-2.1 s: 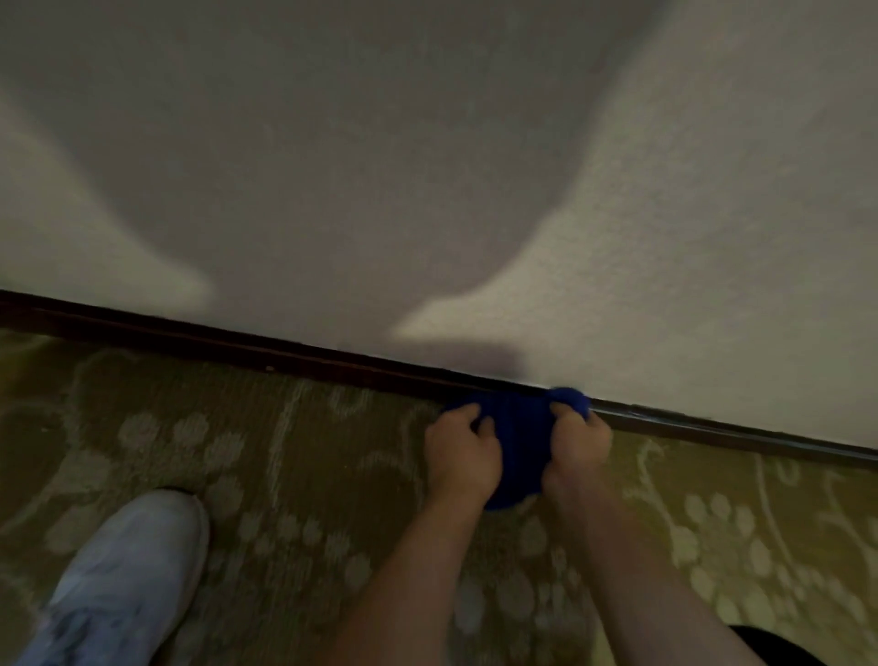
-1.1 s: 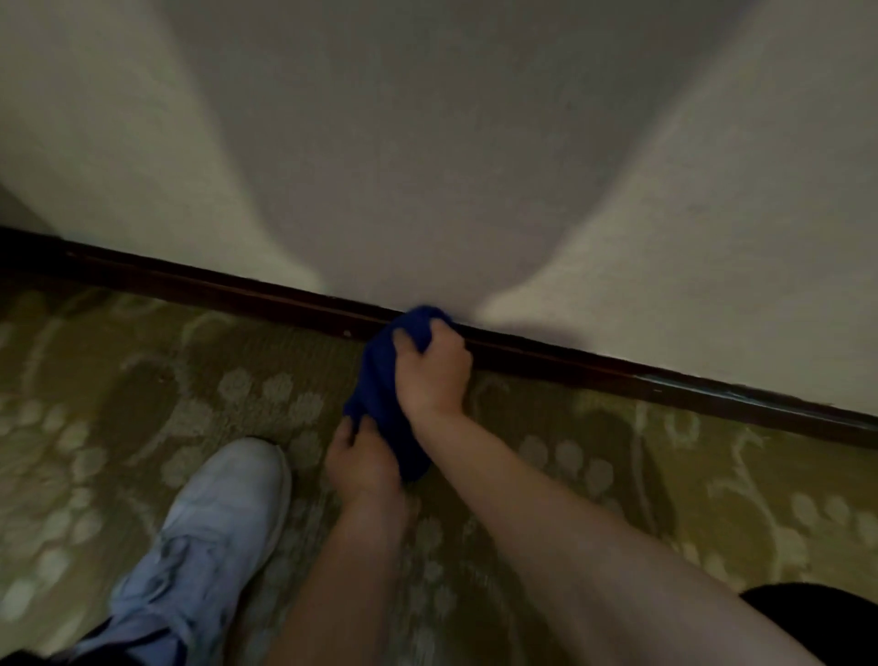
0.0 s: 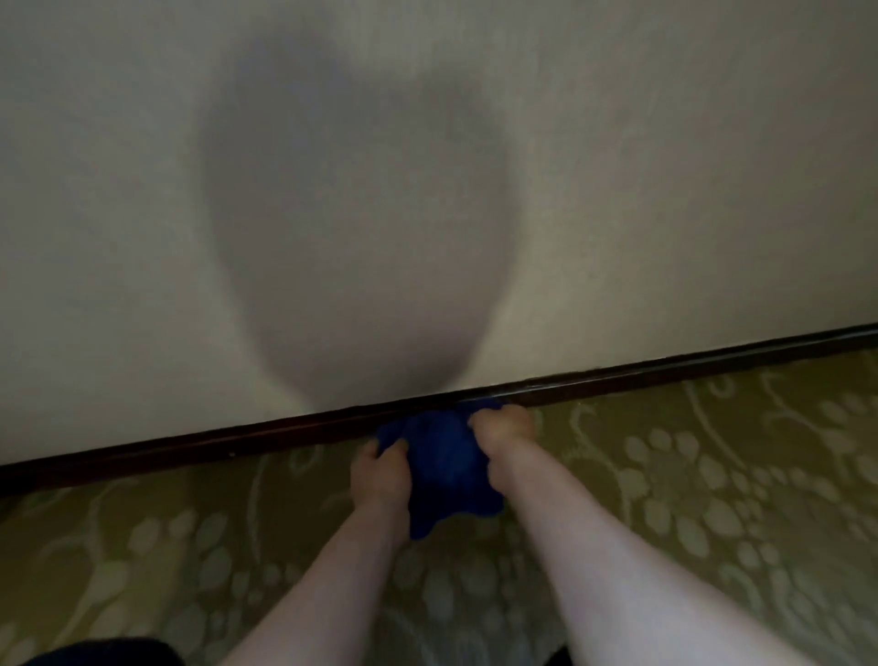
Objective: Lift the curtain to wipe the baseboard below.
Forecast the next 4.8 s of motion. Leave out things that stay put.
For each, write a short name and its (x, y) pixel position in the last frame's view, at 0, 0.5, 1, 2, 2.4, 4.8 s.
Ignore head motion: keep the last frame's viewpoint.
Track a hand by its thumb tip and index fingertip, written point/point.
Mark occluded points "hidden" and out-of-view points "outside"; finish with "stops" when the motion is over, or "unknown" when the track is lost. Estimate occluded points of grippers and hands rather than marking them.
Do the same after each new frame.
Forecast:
blue cleaning cloth: (444, 463) (547, 436) (505, 419) (569, 412) (577, 412) (543, 413)
left hand: (406, 443)/(391, 438) (510, 441)/(487, 435) (479, 418)/(452, 402) (524, 406)/(510, 386) (548, 407)/(538, 385) (539, 422)/(510, 411)
right hand: (474, 424)/(478, 415) (579, 443)/(576, 434) (525, 418)/(519, 415) (592, 387)/(589, 384) (599, 388)/(608, 388) (569, 381)/(571, 379)

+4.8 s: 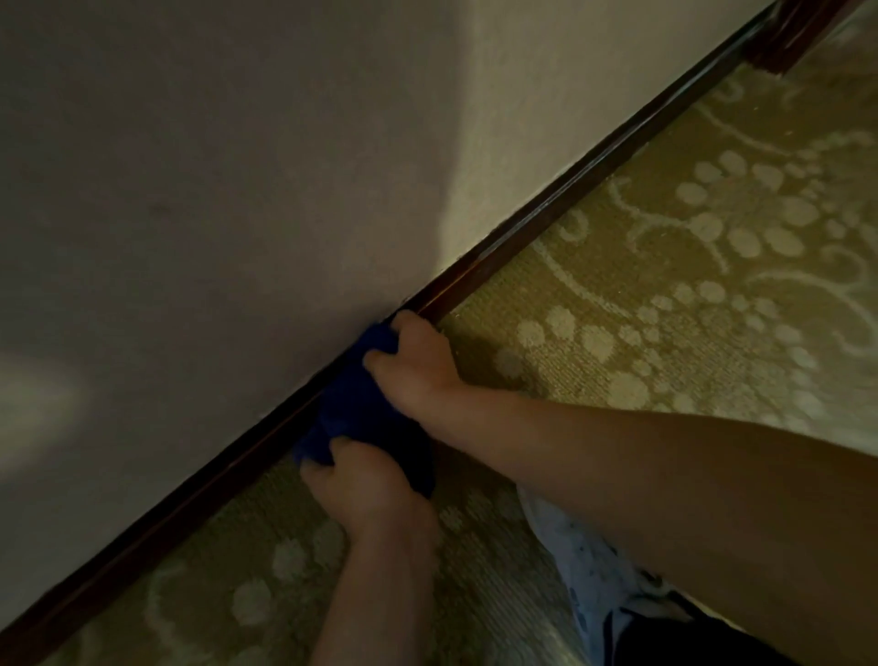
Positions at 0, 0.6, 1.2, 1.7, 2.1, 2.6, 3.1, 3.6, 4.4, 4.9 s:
blue cleaning cloth: (362, 406) (388, 397) (517, 381) (522, 324) (531, 312) (537, 308) (560, 252) (599, 231) (605, 230) (581, 246)
left hand: (358, 428)/(322, 424) (366, 422)/(333, 409) (444, 375)/(471, 372) (499, 347)/(497, 336) (522, 350)/(481, 346) (517, 325)/(486, 333) (507, 248)/(516, 259) (564, 226)/(549, 220) (558, 230)/(541, 215) (532, 241)/(545, 227)
right hand: (373, 343)/(382, 333) (405, 331)/(415, 325) (523, 301)/(524, 284) (534, 260)/(534, 255) (546, 252)/(537, 246) (535, 260)/(530, 260) (559, 224)/(551, 233) (608, 199)/(599, 197) (606, 203)/(593, 200) (589, 212)/(575, 214)

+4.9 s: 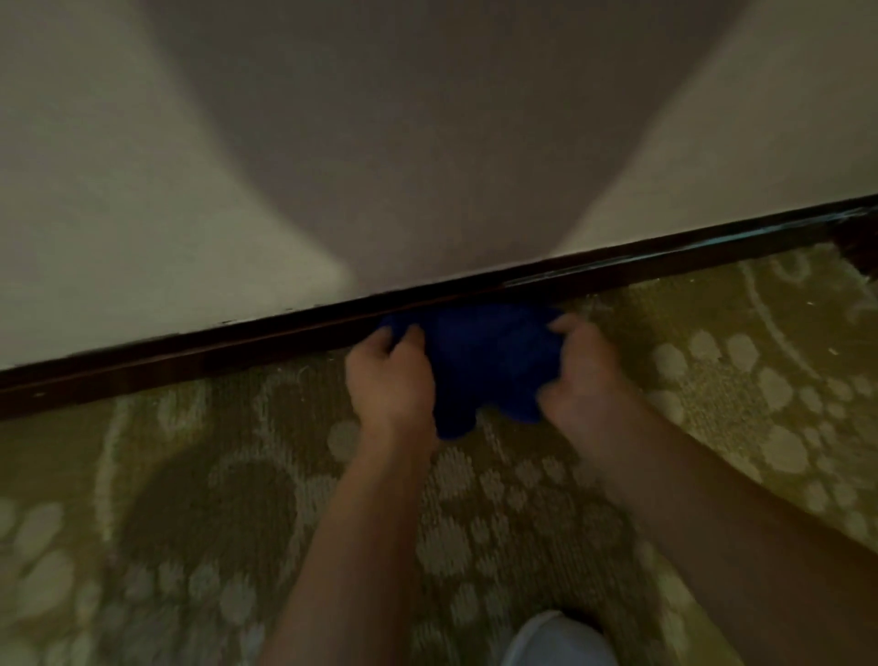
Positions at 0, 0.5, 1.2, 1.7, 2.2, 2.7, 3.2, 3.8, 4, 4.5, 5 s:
blue cleaning cloth: (483, 360) (422, 364) (594, 381) (622, 345) (617, 335) (631, 322) (641, 319) (669, 302) (706, 303) (752, 298) (806, 277)
left hand: (416, 329)/(432, 321) (351, 350)/(359, 343) (486, 342)/(457, 332) (572, 307)/(560, 286) (564, 314)/(547, 297) (594, 294)/(572, 270) (613, 297)/(592, 270) (626, 286)/(603, 258) (657, 273)/(635, 251) (709, 261)/(691, 240) (764, 254)/(741, 226)
right hand: (525, 325)/(511, 319) (461, 336)/(454, 326) (660, 343)/(649, 344) (632, 320)/(621, 320) (639, 313)/(629, 306) (651, 303)/(643, 296) (664, 302)/(663, 294) (699, 288)/(691, 273) (737, 287)/(724, 279) (787, 273)/(773, 275) (854, 256)/(850, 250)

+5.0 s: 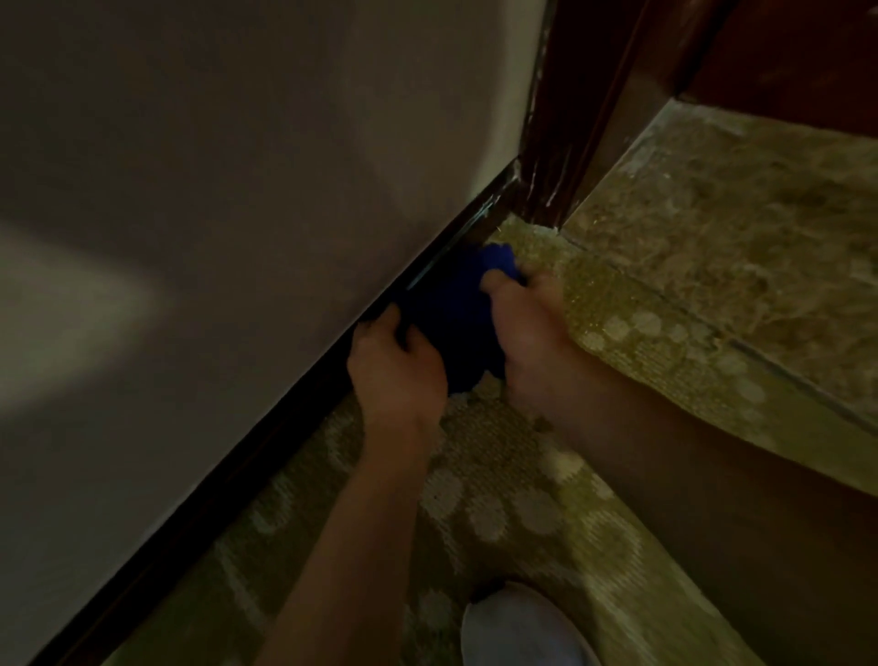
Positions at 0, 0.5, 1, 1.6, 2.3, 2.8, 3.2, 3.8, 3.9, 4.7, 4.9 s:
blue cleaning cloth: (460, 316) (395, 366) (414, 343) (434, 321) (421, 317) (460, 288) (413, 348) (423, 317) (403, 350) (474, 296) (529, 271)
left hand: (405, 327)/(384, 298) (381, 404)/(351, 393) (394, 368)/(363, 364) (409, 339)/(391, 334) (412, 332)/(410, 314) (433, 311)/(434, 296) (380, 380)/(347, 364) (363, 328)/(355, 316) (353, 344)/(336, 333) (453, 296)/(428, 296) (505, 223)/(477, 219)
right hand: (479, 278)/(481, 266) (407, 289)/(420, 274) (429, 271)/(430, 265) (447, 245)/(447, 249) (438, 269)/(435, 260) (483, 222)/(482, 217) (446, 289)/(448, 290) (460, 253)/(462, 253) (437, 283)/(439, 278) (510, 243)/(510, 242) (562, 261)/(564, 270)

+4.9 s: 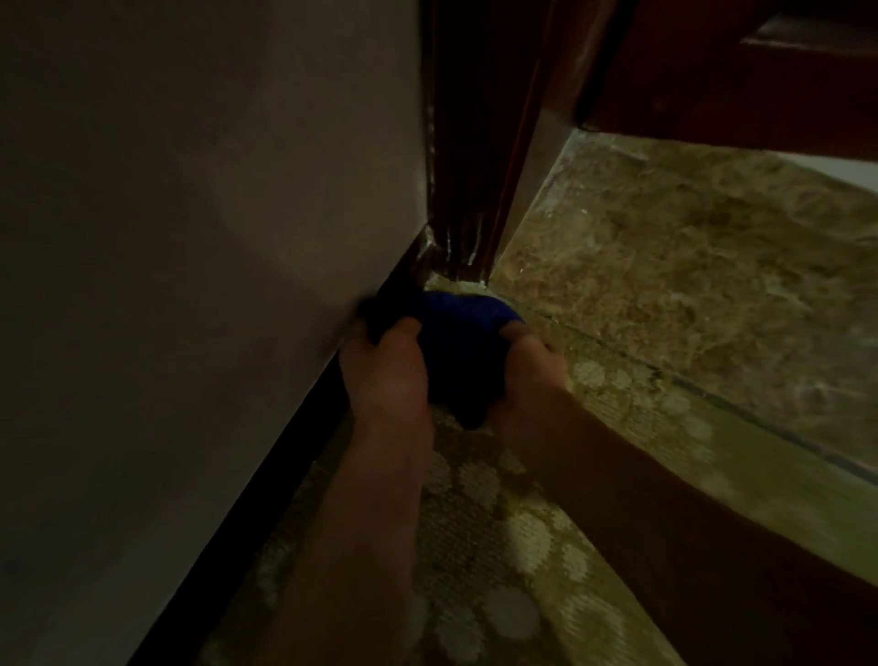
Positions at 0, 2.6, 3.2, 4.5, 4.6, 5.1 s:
blue cleaning cloth: (460, 346) (493, 303) (452, 343) (351, 466) (371, 431) (291, 603)
left hand: (422, 310)/(393, 296) (455, 305)/(466, 290) (420, 368)/(406, 338) (305, 509)/(281, 492) (323, 477)/(295, 464) outside/(167, 632)
right hand: (493, 328)/(497, 330) (521, 276)/(511, 267) (490, 290)/(495, 276) (362, 386)/(383, 365) (385, 357)/(388, 345) (332, 504)/(330, 486)

